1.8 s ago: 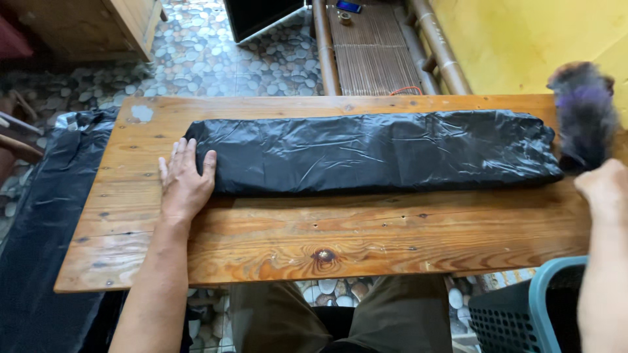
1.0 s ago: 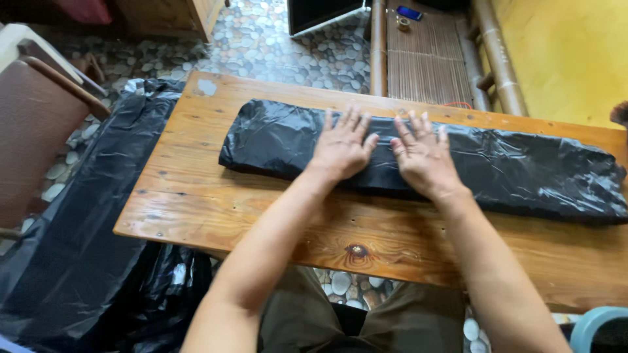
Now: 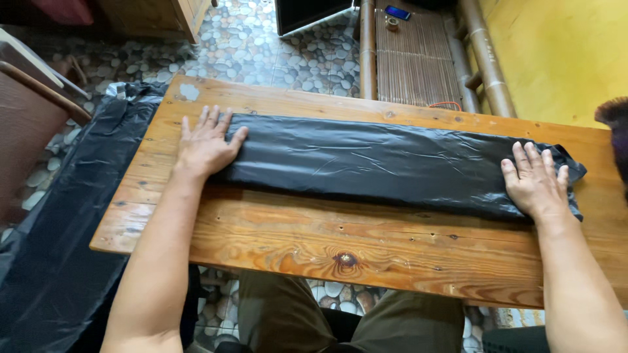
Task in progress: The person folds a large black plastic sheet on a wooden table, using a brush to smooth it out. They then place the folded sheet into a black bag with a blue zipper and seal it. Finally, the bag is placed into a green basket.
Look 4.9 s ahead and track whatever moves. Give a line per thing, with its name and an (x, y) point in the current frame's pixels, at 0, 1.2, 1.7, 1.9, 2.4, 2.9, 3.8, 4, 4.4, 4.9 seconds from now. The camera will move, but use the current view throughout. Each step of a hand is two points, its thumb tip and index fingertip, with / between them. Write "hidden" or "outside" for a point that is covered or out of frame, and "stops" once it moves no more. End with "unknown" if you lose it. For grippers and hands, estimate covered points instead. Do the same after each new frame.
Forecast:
black plastic sheet: (383, 163) (396, 166) (393, 163) (393, 162) (390, 160) (391, 161) (397, 163) (400, 164) (407, 165) (414, 166)
left hand: (247, 128)/(229, 110) (236, 127)/(231, 114) (223, 123)/(201, 107) (212, 138)/(181, 142) (204, 135)/(201, 143) (234, 140)/(216, 132) (256, 155)/(251, 144) (247, 157)/(251, 150) (254, 167)/(255, 124) (266, 176)/(264, 123)
right hand: (505, 161)/(517, 145) (243, 143)/(248, 119) (245, 148)/(250, 126) (245, 148)/(250, 126) (245, 146)/(251, 124) (245, 138)/(251, 121) (247, 149)/(253, 126) (248, 150)/(251, 126) (264, 124)/(255, 115) (275, 121)/(285, 114)

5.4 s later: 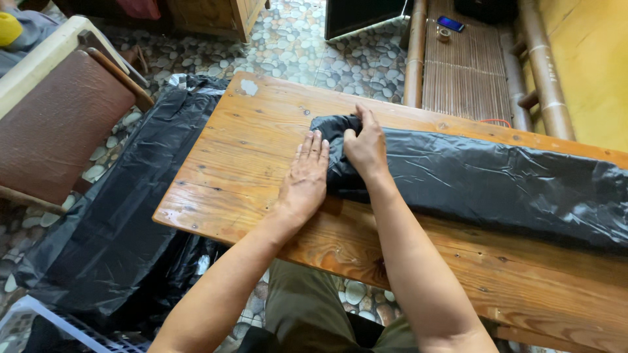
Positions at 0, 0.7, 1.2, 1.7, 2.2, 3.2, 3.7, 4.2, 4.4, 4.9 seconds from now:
black plastic sheet: (467, 181) (467, 181) (470, 180) (468, 180) (477, 180) (506, 189) (503, 187) (510, 190) (512, 190) (517, 192)
left hand: (317, 175)/(326, 144) (344, 131)/(336, 113) (354, 139)/(349, 123) (357, 148)/(350, 126) (344, 148)/(348, 123) (368, 167)/(342, 132) (359, 172)/(340, 135) (370, 177)/(357, 133) (374, 187)/(371, 142) (381, 199)/(393, 154)
right hand: (350, 131)/(356, 104) (333, 146)/(340, 123) (398, 119)/(406, 99) (369, 120)/(363, 111) (335, 126)/(344, 115) (393, 125)/(376, 111) (378, 128)/(385, 115) (381, 165)/(381, 148) (396, 151)/(392, 138) (407, 144)/(413, 133)

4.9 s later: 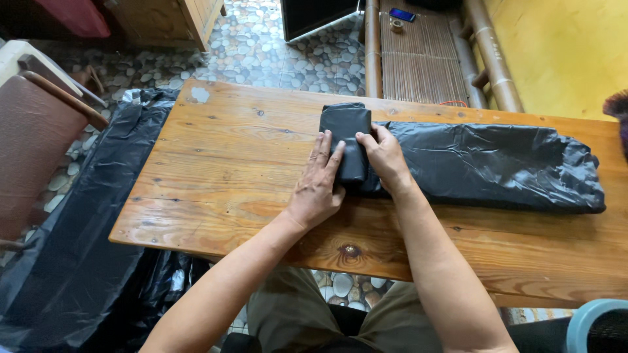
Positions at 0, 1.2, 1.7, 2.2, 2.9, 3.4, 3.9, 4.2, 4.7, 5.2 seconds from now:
left hand: (339, 189)/(343, 144) (362, 141)/(356, 120) (363, 146)/(354, 125) (350, 137)/(352, 116) (341, 133)/(336, 115) (365, 145)/(366, 124) (362, 143)/(364, 121) (364, 141)/(365, 118) (354, 137)/(352, 117) (369, 151)/(364, 128)
right hand: (355, 133)/(362, 122) (373, 137)/(379, 118) (377, 118)/(383, 103) (357, 143)/(364, 129) (374, 139)/(376, 120) (375, 141)/(377, 125) (388, 140)/(392, 154) (380, 152)/(383, 164) (383, 155)/(387, 166) (386, 155)/(393, 165)

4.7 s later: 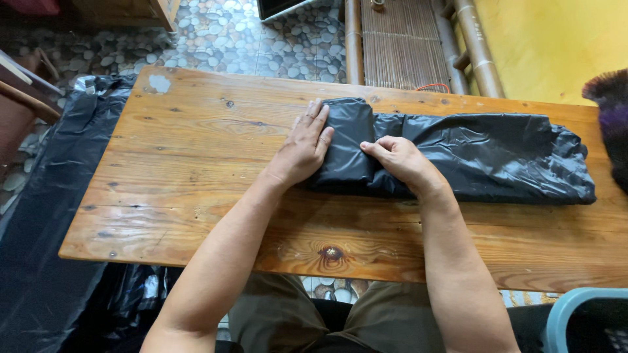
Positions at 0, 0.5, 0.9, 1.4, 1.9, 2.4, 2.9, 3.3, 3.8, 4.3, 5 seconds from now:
black plastic sheet: (449, 156) (451, 156) (449, 158) (448, 155) (439, 159) (444, 156) (445, 155) (447, 154) (430, 148) (397, 144) (397, 145)
left hand: (332, 131)/(329, 108) (348, 145)/(343, 119) (348, 146)/(343, 122) (382, 143)/(370, 121) (386, 150)/(367, 122) (387, 147)/(369, 122) (385, 143)/(369, 119) (390, 188)/(375, 118) (373, 185)/(373, 114) (371, 183)/(368, 107) (365, 150)/(352, 91)
right hand: (363, 149)/(368, 159) (367, 148)/(374, 158) (357, 146)/(366, 124) (368, 149)/(372, 126) (483, 144)/(496, 134) (558, 205)/(554, 205) (506, 163)/(512, 162) (483, 169)/(503, 170) (474, 175)/(483, 155) (417, 178)/(404, 132) (424, 185)/(388, 159)

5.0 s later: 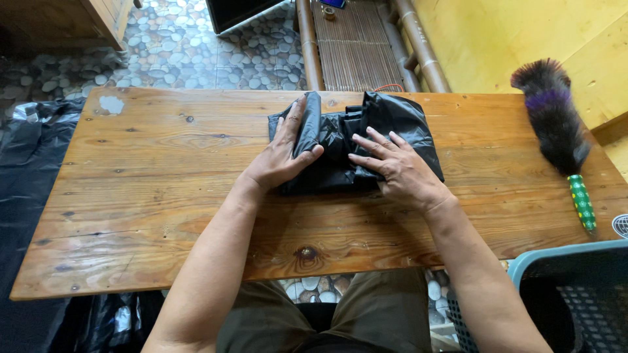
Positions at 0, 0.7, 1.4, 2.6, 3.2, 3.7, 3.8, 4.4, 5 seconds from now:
black plastic sheet: (353, 143) (347, 138) (345, 138) (338, 140) (340, 139) (340, 141) (341, 140) (340, 143) (332, 139)
left hand: (323, 150)/(305, 96) (323, 148)/(303, 93) (314, 143)/(295, 89) (338, 181)/(318, 115) (333, 153)/(325, 126) (336, 155)/(339, 136) (336, 156)/(340, 138) (333, 154)/(330, 122) (313, 158)/(307, 100)
right hand: (383, 178)/(347, 157) (361, 177)/(327, 156) (352, 176)/(320, 156) (334, 177)/(328, 121) (337, 169)/(338, 115) (347, 148)/(368, 100) (351, 141)/(370, 100) (340, 153)/(334, 134) (322, 157)/(315, 139)

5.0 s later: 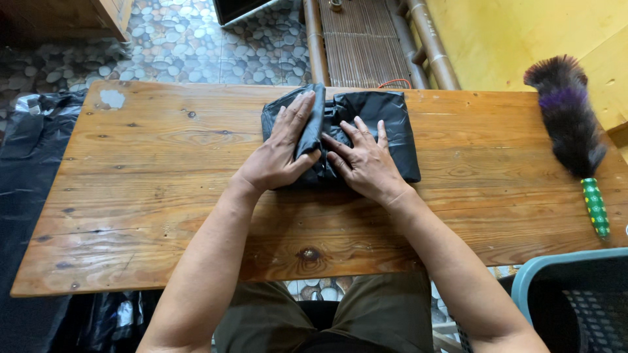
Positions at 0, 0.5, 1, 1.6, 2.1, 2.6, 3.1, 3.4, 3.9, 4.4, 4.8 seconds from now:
black plastic sheet: (339, 137) (333, 136) (333, 136) (332, 136) (333, 130) (301, 124) (297, 133) (296, 135) (296, 128) (326, 118) (331, 113)
left hand: (319, 157)/(314, 97) (322, 168)/(319, 102) (336, 151)/(325, 117) (337, 156)/(325, 125) (337, 157)/(323, 126) (322, 163)/(302, 118) (290, 104)/(285, 108) (281, 114)/(256, 125) (291, 108)/(265, 105) (313, 108)/(289, 102) (301, 106)/(289, 131)
right hand: (328, 156)/(322, 137) (318, 163)/(320, 145) (337, 148)/(339, 111) (382, 148)/(409, 134) (366, 139)/(381, 130) (315, 158)/(320, 115) (304, 180)/(290, 132) (307, 181)/(286, 140) (304, 191)/(285, 141) (323, 128)/(339, 128) (318, 128)/(341, 129)

